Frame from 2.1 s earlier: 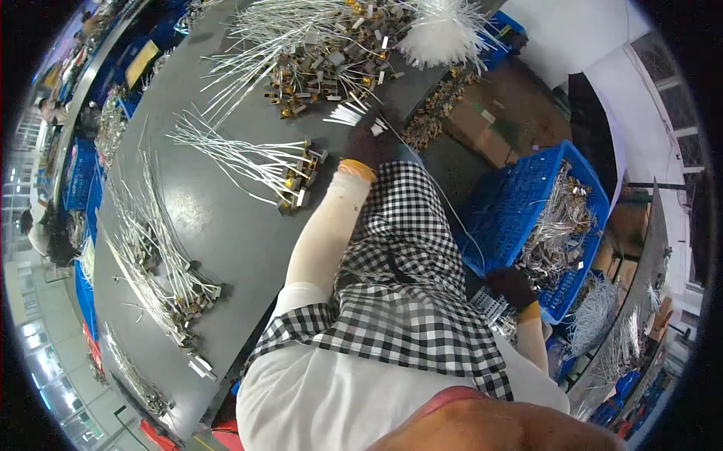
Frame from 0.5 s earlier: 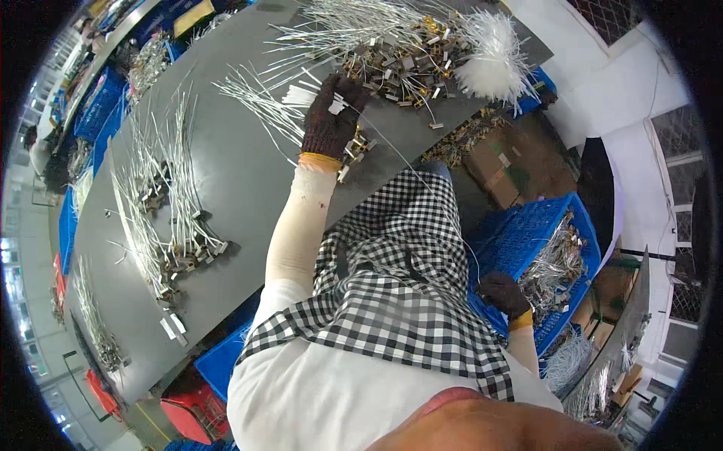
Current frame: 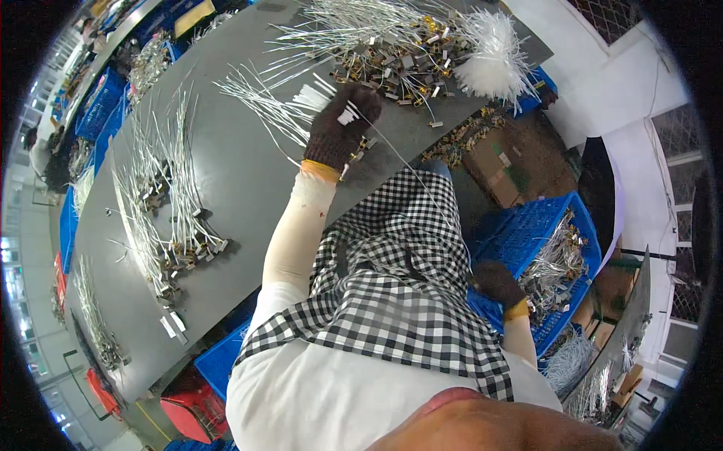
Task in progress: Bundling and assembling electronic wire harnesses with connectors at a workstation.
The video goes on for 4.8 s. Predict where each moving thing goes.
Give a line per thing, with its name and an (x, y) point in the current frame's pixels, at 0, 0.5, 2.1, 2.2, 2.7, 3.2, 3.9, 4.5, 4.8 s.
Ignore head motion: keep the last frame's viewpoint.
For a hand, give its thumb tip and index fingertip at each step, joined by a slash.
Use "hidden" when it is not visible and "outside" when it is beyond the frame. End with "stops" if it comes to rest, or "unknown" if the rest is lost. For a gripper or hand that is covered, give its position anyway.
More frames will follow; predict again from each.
bunch of short white sleeves: (323, 103) (347, 160) (353, 98) (344, 97) (344, 93) (333, 92) (352, 149) (325, 144) (273, 139)
single wire with connector: (428, 189) (361, 151) hidden hidden hidden hidden hidden hidden hidden
single wire with connector: hidden hidden (453, 197) (451, 195) (454, 193) (448, 193) (364, 120) (353, 146) hidden
left hand: (361, 105)/(360, 93) (372, 182)/(382, 158) (384, 94)/(391, 83) (386, 99)/(385, 83) (386, 96)/(381, 79) (383, 99)/(377, 77) (384, 174)/(385, 153) (356, 147)/(362, 145) (301, 138)/(307, 144)
right hand: (473, 281)/(471, 272) (388, 178)/(379, 164) (483, 295)/(483, 292) (484, 298)/(483, 293) (487, 302)/(485, 297) (484, 301)/(482, 293) (401, 196)/(393, 199) (389, 181)/(376, 175) (385, 139)/(384, 130)

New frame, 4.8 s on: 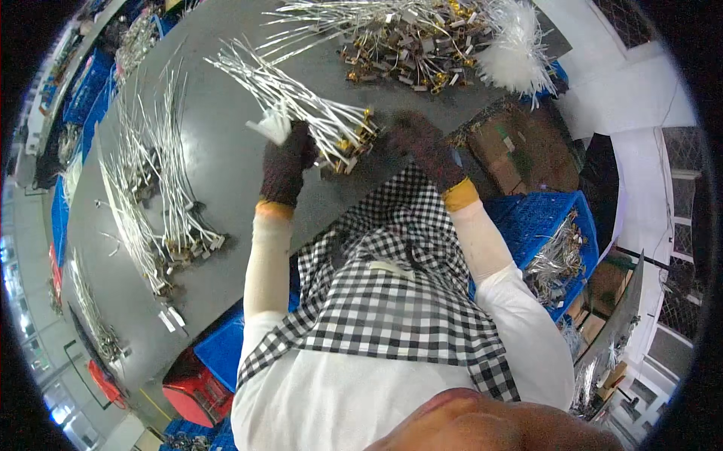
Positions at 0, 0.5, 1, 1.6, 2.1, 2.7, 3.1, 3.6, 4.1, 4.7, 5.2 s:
bunch of short white sleeves: (275, 126) (380, 128) (404, 102) (332, 71) (329, 69) (324, 66) (318, 69) (298, 64) (365, 133) (333, 122) (307, 133)
single wire with connector: hidden (439, 81) (452, 177) (444, 188) (443, 187) (439, 181) (421, 173) (416, 170) (380, 127) (341, 121) (310, 70)
left hand: (306, 126)/(312, 132) (397, 156)/(402, 141) (431, 116)/(435, 106) (386, 87)/(371, 66) (382, 88)/(369, 67) (365, 88)/(364, 66) (367, 87)/(358, 68) (347, 81)/(341, 61) (400, 164)/(404, 142) (360, 157)/(364, 129) (336, 149)/(335, 141)
right hand: (400, 130)/(398, 119) (447, 139)/(453, 129) (485, 291)/(484, 287) (482, 295)/(482, 291) (484, 298)/(485, 293) (486, 290)/(484, 283) (478, 278)/(475, 278) (483, 283)/(481, 282) (423, 209)/(417, 195) (367, 170)/(366, 142) (414, 94)/(423, 78)

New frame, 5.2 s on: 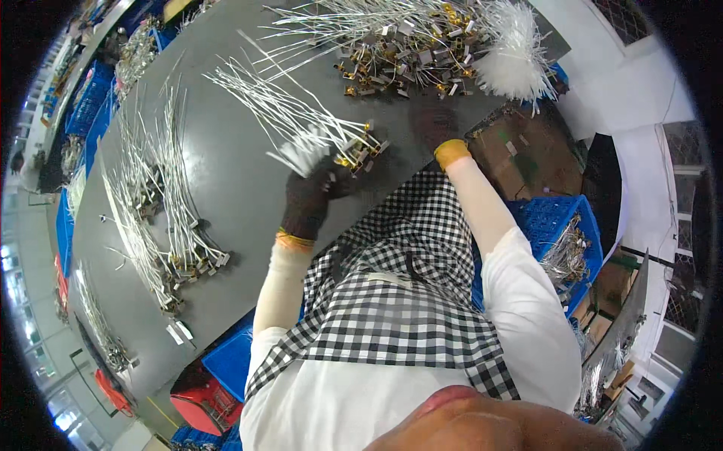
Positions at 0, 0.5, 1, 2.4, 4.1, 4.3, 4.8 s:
bunch of short white sleeves: (303, 153) (388, 167) (423, 145) (369, 128) (177, 316) (223, 359) hidden
single wire with connector: hidden hidden (454, 127) (420, 172) hidden hidden hidden
left hand: (332, 169)/(332, 160) (405, 195)/(418, 181) (440, 170)/(441, 165) (412, 159)/(404, 134) (196, 306)/(199, 297) (233, 343)/(234, 346) (216, 295)/(209, 285)
right hand: (409, 106)/(416, 88) (410, 113)/(412, 100) (476, 237)/(476, 223) (458, 275)/(453, 268) (390, 154)/(376, 145) (378, 119)/(365, 113) (350, 106)/(347, 93)

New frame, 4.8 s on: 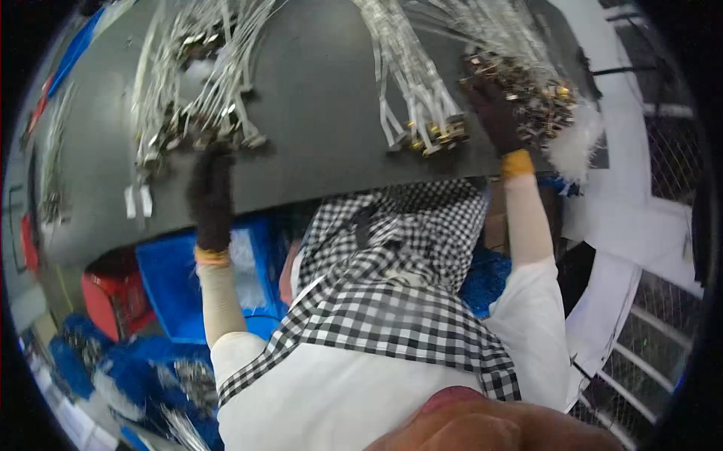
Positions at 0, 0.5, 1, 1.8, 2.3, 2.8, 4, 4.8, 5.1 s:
bundle of sleeved wires with gold connectors: (409, 68) (404, 52) (396, 79) (465, 47) (476, 29) (501, 27) (496, 40) (435, 27) (434, 18)
left hand: (228, 165)/(223, 150) (429, 124)/(419, 103) (393, 85)/(390, 77) (531, 51)/(534, 3) (557, 18)/(553, 3) (599, 29)/(592, 2) outside outside outside
right hand: (471, 94)/(471, 82) (400, 75)/(425, 59) (391, 95)/(395, 82) (424, 46)/(417, 12) (428, 29)/(431, 9) (442, 24)/(440, 3) (384, 150)/(384, 127) (407, 132)/(412, 105) (414, 130)/(416, 109)

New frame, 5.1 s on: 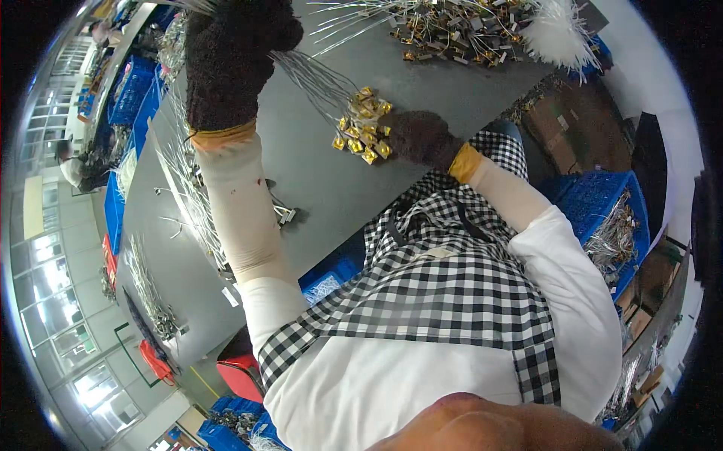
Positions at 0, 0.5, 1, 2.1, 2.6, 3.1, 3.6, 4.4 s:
bundle of sleeved wires with gold connectors: (303, 70) (307, 68) (316, 64) (315, 78) (323, 70) (322, 64) (318, 63) (298, 62)
right hand: (390, 138)/(379, 120) (389, 140)/(386, 117) (394, 138)/(387, 119) (403, 164)/(388, 146) (392, 143)/(383, 130) (416, 127)/(416, 118) (394, 90)/(393, 87) (366, 51)/(357, 46)

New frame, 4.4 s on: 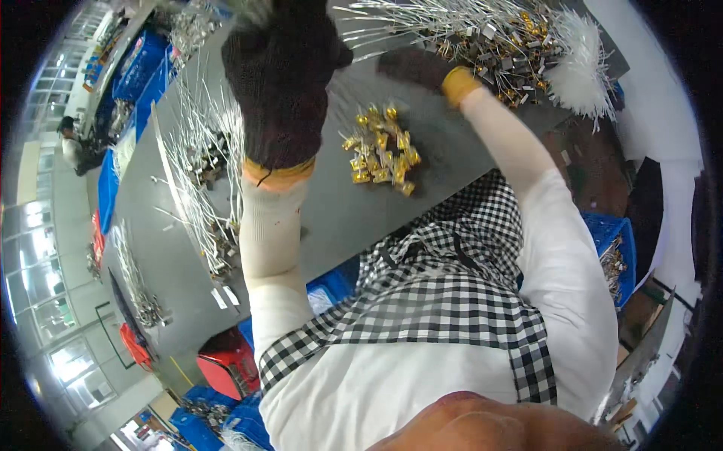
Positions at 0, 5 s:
left hand: (339, 19)/outside (351, 120)/(351, 105)

